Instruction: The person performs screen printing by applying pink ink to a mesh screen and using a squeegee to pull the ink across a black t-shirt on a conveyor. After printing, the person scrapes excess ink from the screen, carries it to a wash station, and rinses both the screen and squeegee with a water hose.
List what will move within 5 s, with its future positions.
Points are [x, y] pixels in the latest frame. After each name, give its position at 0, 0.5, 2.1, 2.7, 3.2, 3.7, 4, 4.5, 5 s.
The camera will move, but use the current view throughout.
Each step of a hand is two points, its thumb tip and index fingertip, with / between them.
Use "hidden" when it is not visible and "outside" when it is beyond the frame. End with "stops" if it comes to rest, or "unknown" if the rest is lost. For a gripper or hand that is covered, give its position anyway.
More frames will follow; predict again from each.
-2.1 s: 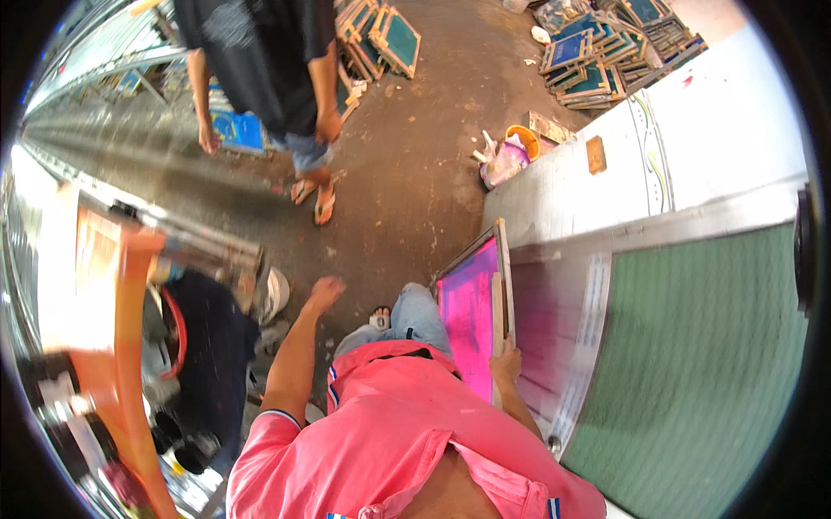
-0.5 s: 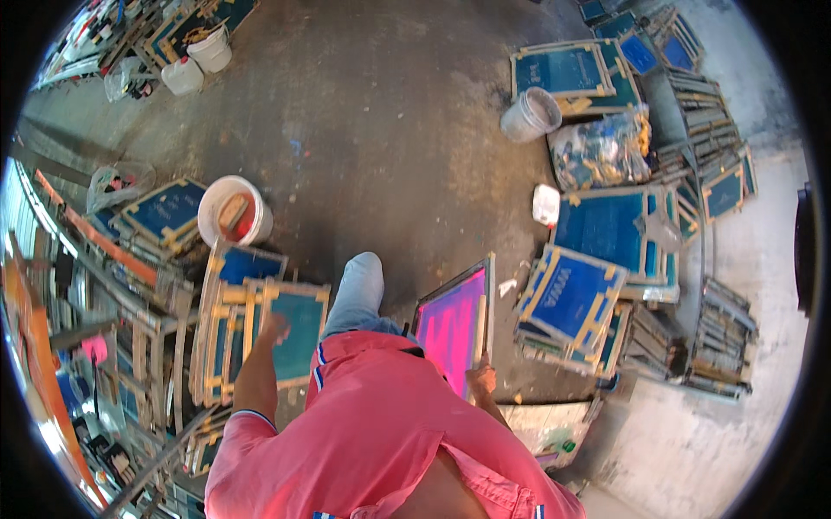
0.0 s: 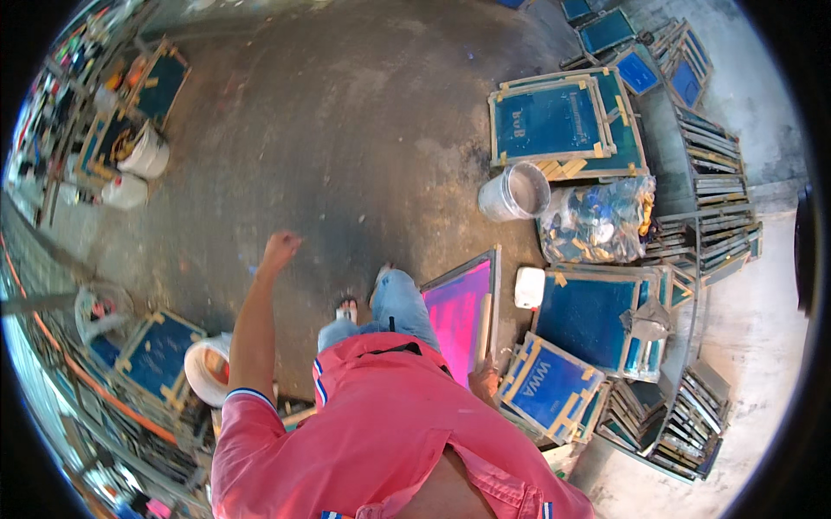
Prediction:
pink-inked printing screen: [457, 314] [476, 152] [585, 17] outside outside outside outside outside outside
wooden squeegee with green blade: [483, 331] [504, 156] [596, 28] outside outside outside outside outside outside
left hand: [279, 246]/[278, 246] [297, 159]/[296, 164] outside outside outside outside outside outside outside
right hand: [470, 364]/[487, 343] [500, 187]/[513, 177] [593, 28]/[599, 31] outside outside outside outside outside outside

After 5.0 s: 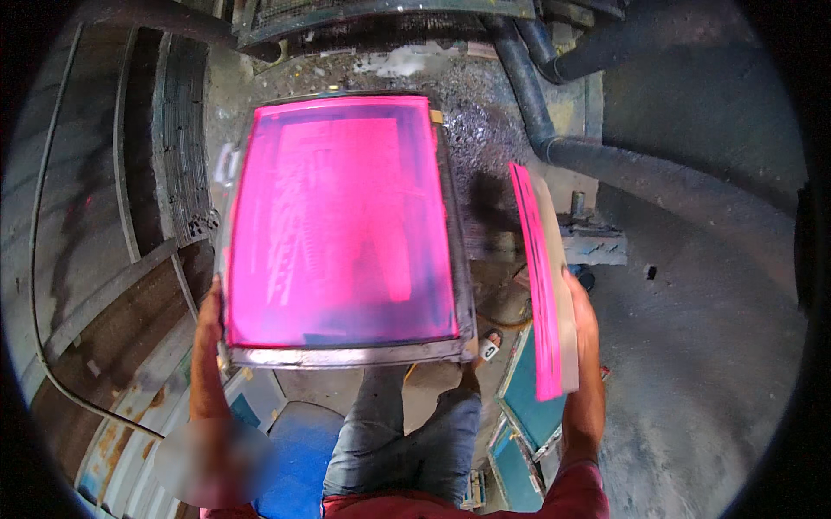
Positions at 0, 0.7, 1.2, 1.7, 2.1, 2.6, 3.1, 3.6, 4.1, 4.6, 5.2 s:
pink-inked printing screen: [341, 223] [419, 179] [414, 178] [421, 236] stops
wooden squeegee with green blade: [545, 279] [547, 328] [484, 316] [484, 431] outside outside [599, 506] outside [189, 439] [316, 343] [353, 232]
yellow hose with spray nozzle: [410, 371] [410, 371] [410, 371] [410, 371] [410, 371] [410, 371] [410, 371] [537, 452] [567, 440] [517, 387] [450, 413]
left hand: [217, 276]/[234, 280] [316, 224]/[323, 239] [329, 253]/[331, 241] [440, 439]/[453, 420] outside outside outside/[535, 512] outside [195, 458]/[184, 416] [316, 364]/[314, 342] [332, 235]/[325, 231]
right hand: [564, 268]/[547, 269] [571, 330]/[557, 323] [525, 313]/[508, 298] [478, 458]/[467, 455] outside unknown

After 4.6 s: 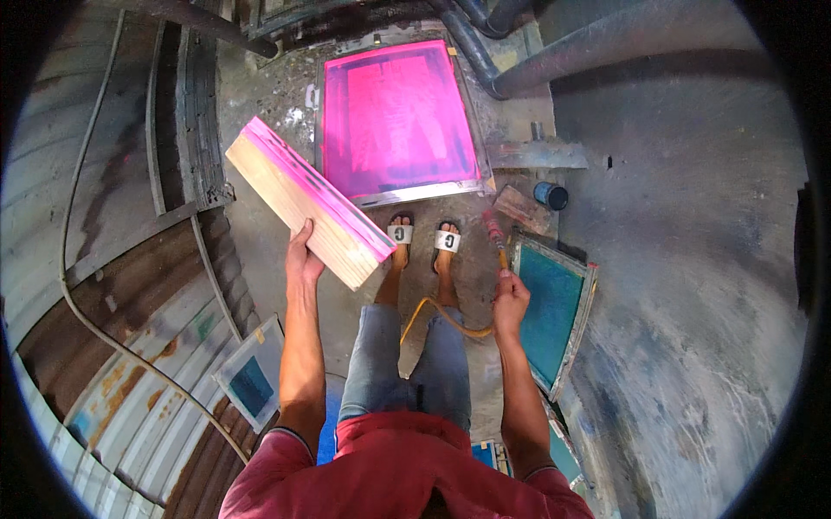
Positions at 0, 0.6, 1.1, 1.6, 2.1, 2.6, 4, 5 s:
wooden squeegee with green blade: [309, 201] [346, 102] [349, 91] [360, 102] [379, 136] [378, 171] [337, 121] [314, 118]
yellow hose with spray nozzle: [500, 249] [432, 272] [446, 264] [443, 258] [436, 227] [441, 205] [404, 286] [385, 303]
left hand: [307, 216]/[307, 207] [331, 95]/[326, 107] [330, 79]/[331, 91] [346, 94]/[343, 105] [373, 140]/[373, 153] [370, 185]/[364, 192] [322, 108]/[324, 120] [299, 106]/[299, 116]
right hand: [505, 272]/[495, 277] [450, 293]/[447, 290] [464, 281]/[455, 281] [464, 275]/[453, 276] [458, 250]/[448, 254] [459, 233]/[449, 239] [430, 317]/[430, 310] [418, 323]/[418, 318]

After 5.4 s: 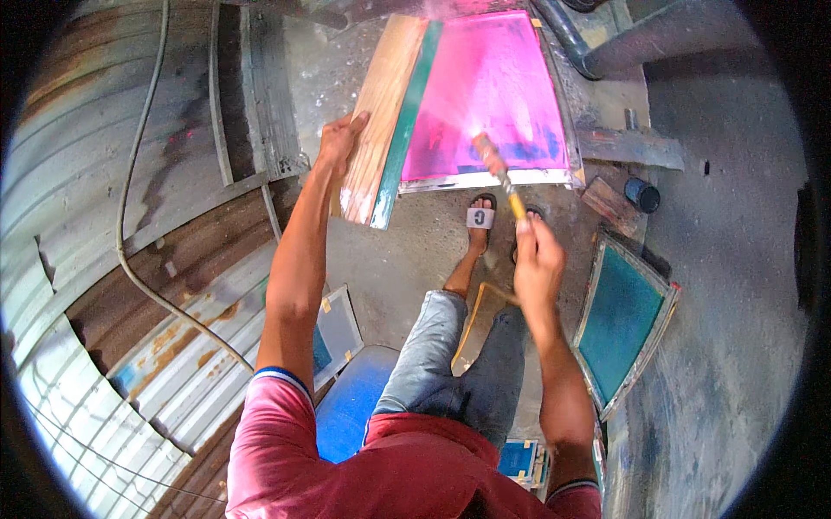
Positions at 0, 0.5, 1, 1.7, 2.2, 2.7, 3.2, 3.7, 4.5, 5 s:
wooden squeegee with green blade: [390, 119] [371, 123] [403, 134] [408, 160] [364, 155] [348, 141] [377, 164] [360, 98] [357, 96] [363, 102]
yellow hose with spray nozzle: [506, 184] [439, 276] [420, 260] [484, 192] [505, 217] [469, 273] [542, 161] [472, 318] [466, 299] [541, 238]
left hand: [367, 113]/[373, 117] [389, 124]/[415, 134] [423, 130]/[455, 144] [416, 162]/[456, 184] [376, 159]/[415, 182] [361, 137]/[407, 156] [362, 174]/[399, 207] [359, 87]/[356, 105] [339, 89]/[345, 102] [375, 122]/[373, 119]
right hand: [523, 225]/[520, 223] [475, 323]/[480, 312] [452, 303]/[457, 304] [509, 233]/[507, 239] [525, 257]/[523, 257] [501, 314]/[503, 314] [565, 201]/[563, 200] [497, 353]/[504, 341] [489, 339]/[492, 331] [565, 298]/[563, 293]

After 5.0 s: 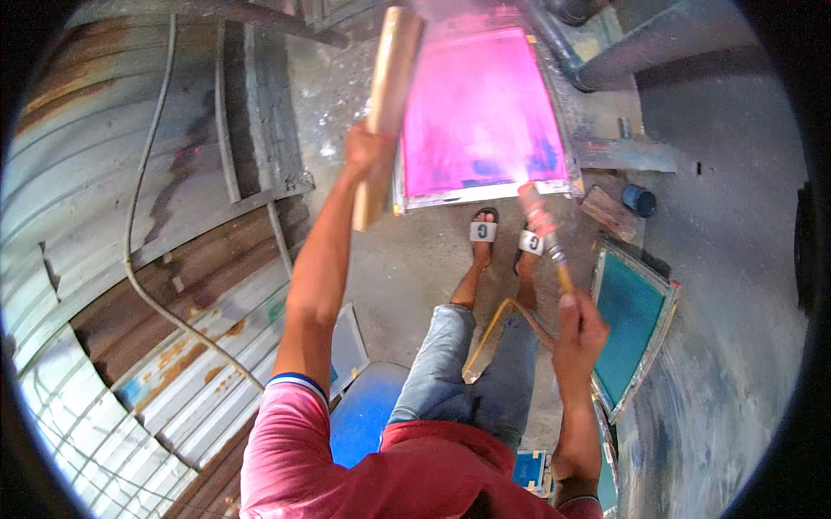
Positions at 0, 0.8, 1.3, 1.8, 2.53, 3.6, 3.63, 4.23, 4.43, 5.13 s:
pink-inked printing screen: [478, 110] [478, 110] [478, 110] [478, 110] [478, 110] [478, 110] [478, 110] [485, 122] [472, 117] [438, 116]
wooden squeegee with green blade: [387, 114] [393, 143] [470, 90] [632, 215] [619, 193] [575, 192] stops
yellow hose with spray nozzle: [552, 244] [535, 184] [584, 284] [608, 325] [597, 282] [556, 217] [551, 207] [583, 177] [621, 212] [519, 148]
left hand: [394, 134]/[391, 131] [381, 154]/[409, 137] [446, 94]/[454, 78] [606, 209]/[602, 207] [601, 226]/[606, 222] [420, 254]/[421, 249] [424, 253]/[425, 249] [466, 198]/[474, 199] [431, 183]/[442, 183] [379, 179]/[393, 167]
right hand: [574, 298]/[572, 295] [562, 223]/[557, 226] [578, 328]/[577, 320] [602, 365]/[600, 357] [598, 312]/[600, 301] [555, 233]/[563, 222] [551, 224]/[560, 214] [593, 197]/[595, 184] [632, 235]/[634, 222] [553, 150]/[534, 140]

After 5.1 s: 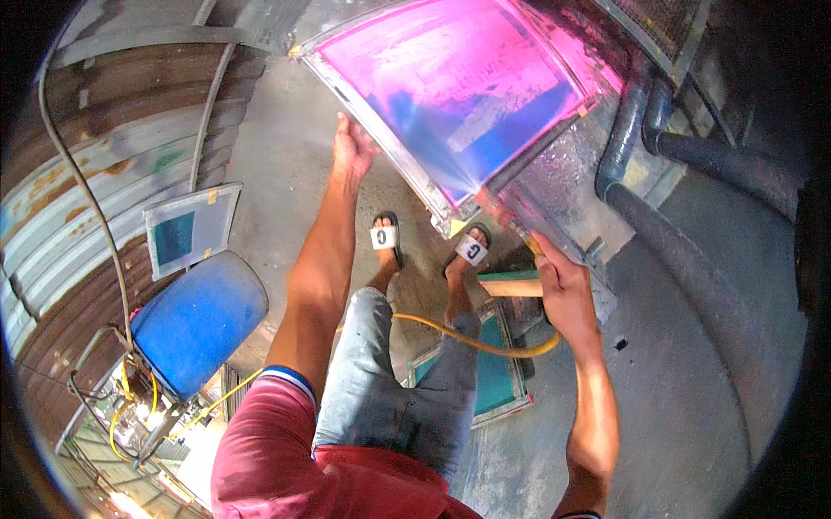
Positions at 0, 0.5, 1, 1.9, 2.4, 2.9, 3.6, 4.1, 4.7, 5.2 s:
pink-inked printing screen: [454, 91] [448, 83] [459, 78] [462, 79] [462, 85] [466, 104] [459, 106] [461, 100] [454, 98] [460, 102]
yellow hose with spray nozzle: [517, 227] [438, 145] [415, 111] [425, 123] [379, 103] [390, 97] [470, 192] [454, 121] [442, 59] [487, 76]
left hand: [341, 110]/[365, 106] [316, 128]/[374, 121] [316, 127]/[374, 121] [332, 103]/[379, 122] [383, 123]/[394, 131] [411, 174]/[416, 178] [391, 171]/[403, 172] [390, 172]/[405, 173] [391, 173]/[401, 175] [390, 173]/[398, 176]
right hand: [545, 262]/[538, 235] [472, 171]/[463, 145] [446, 133]/[437, 114] [443, 157]/[438, 132] [388, 150]/[399, 118] [395, 134]/[403, 109] [496, 226]/[491, 203] [475, 160]/[477, 131] [461, 82]/[461, 68] [498, 96]/[498, 84]

